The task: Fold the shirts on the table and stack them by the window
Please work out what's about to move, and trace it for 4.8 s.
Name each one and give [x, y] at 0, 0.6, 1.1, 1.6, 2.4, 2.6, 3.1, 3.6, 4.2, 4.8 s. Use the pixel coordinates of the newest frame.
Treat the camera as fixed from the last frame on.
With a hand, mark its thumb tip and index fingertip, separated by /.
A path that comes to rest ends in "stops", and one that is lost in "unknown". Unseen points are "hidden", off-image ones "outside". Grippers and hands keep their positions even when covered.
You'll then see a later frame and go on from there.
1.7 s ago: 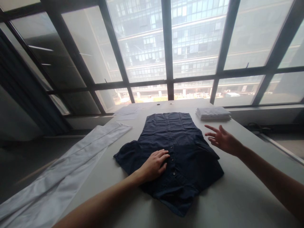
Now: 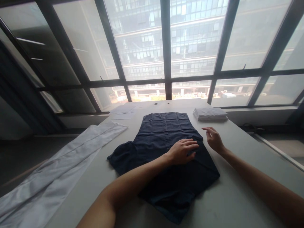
left hand: [195, 156]/[200, 150] [194, 153]/[195, 145] [192, 149]/[193, 142] [191, 147]/[191, 147] [190, 150]/[191, 145] stops
right hand: [205, 132]/[199, 130] [201, 139]/[196, 132] [196, 141]/[193, 134] [200, 139]/[196, 134] [213, 129]/[207, 127] [213, 129]/[206, 127] [208, 131]/[199, 133] [204, 141]/[196, 144] [205, 143]/[203, 155] [217, 126]/[205, 128]

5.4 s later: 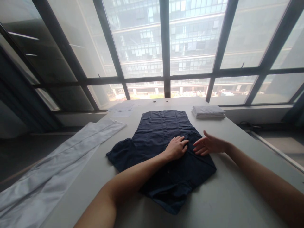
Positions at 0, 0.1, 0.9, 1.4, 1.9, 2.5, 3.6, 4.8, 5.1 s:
right hand: [202, 131]/[194, 144] [203, 129]/[193, 138] [205, 127]/[193, 132] [202, 129]/[195, 136] [206, 128]/[200, 128] [198, 132]/[197, 133] [211, 125]/[205, 126] [210, 124]/[200, 125] [202, 130]/[191, 137]

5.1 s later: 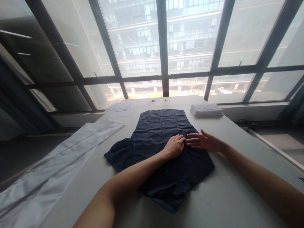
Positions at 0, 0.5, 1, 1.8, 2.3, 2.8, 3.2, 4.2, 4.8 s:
left hand: [184, 144]/[186, 139] [184, 144]/[186, 139] [184, 144]/[186, 137] [186, 139]/[186, 141] [134, 142]/[139, 139] [117, 154]/[111, 157] [115, 138]/[124, 143] [140, 150]/[141, 141] [144, 152]/[146, 142]
right hand: [200, 129]/[189, 135] [201, 143]/[189, 147] [201, 128]/[198, 126] [190, 140]/[186, 136] [191, 141]/[187, 137] [191, 141]/[188, 138] [191, 141]/[188, 138] [146, 157]/[141, 147] [146, 158]/[142, 149]

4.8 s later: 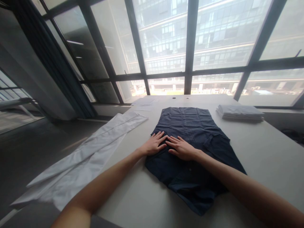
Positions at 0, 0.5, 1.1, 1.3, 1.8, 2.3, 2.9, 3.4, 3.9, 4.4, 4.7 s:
navy blue button-up shirt: [190, 151] [190, 150] [188, 151] [188, 150] [188, 148] [187, 139] [188, 140] [188, 140] [189, 138] stops
left hand: [166, 145]/[168, 136] [159, 134]/[159, 130] [168, 145]/[169, 135] [171, 149]/[172, 138] [171, 148]/[173, 137] [172, 140]/[174, 131] [172, 143]/[173, 133] [176, 160]/[181, 155] [176, 168]/[173, 164] [177, 156]/[169, 158] [187, 152]/[191, 150]
right hand: [169, 152]/[164, 142] [169, 152]/[165, 143] [173, 143]/[169, 137] [188, 141]/[185, 133] [200, 150]/[202, 140] [199, 142]/[202, 133] [201, 143]/[202, 135] [206, 149]/[201, 149] [207, 172]/[206, 168] [205, 164]/[209, 162] [201, 143]/[201, 145]

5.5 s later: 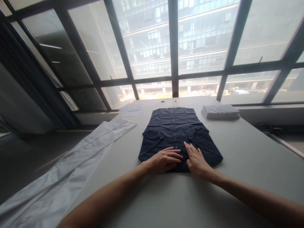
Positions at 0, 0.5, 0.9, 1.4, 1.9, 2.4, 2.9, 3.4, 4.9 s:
navy blue button-up shirt: [177, 141] [177, 141] [178, 140] [178, 141] [181, 142] [188, 144] [198, 149] [189, 149] [184, 151]
left hand: [177, 166]/[184, 163] [179, 180]/[187, 157] [164, 143]/[169, 135] [153, 140]/[154, 141] [153, 137]/[157, 131] [151, 123]/[153, 123] [153, 128]/[156, 125] [137, 144]/[141, 138] [147, 134]/[147, 130]
right hand: [191, 161]/[184, 143] [184, 158]/[182, 145] [185, 159]/[180, 148] [191, 161]/[188, 166] [198, 160]/[196, 164] [208, 161]/[213, 169] [239, 155]/[239, 154] [225, 148]/[222, 138] [221, 134]/[220, 129]

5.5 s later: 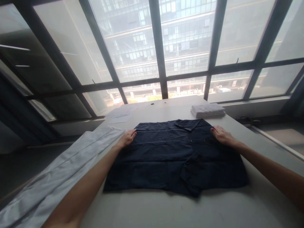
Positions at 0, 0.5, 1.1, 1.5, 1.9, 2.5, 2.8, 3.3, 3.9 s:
navy blue button-up shirt: [177, 155] [180, 158] [181, 161] [178, 158] stops
left hand: [136, 132]/[137, 131] [139, 124]/[139, 122] [142, 125]/[143, 123] [138, 122]/[138, 121] [132, 126]/[134, 126] [134, 134]/[140, 132] [170, 130]/[173, 125] [178, 132]/[179, 125] [180, 131]/[178, 126]
right hand: [212, 128]/[212, 127] [202, 119]/[202, 120] [199, 121]/[197, 119] [201, 117]/[199, 117] [206, 121]/[204, 121] [208, 128]/[203, 128] [184, 124]/[183, 121] [177, 129]/[177, 124] [192, 129]/[194, 123]

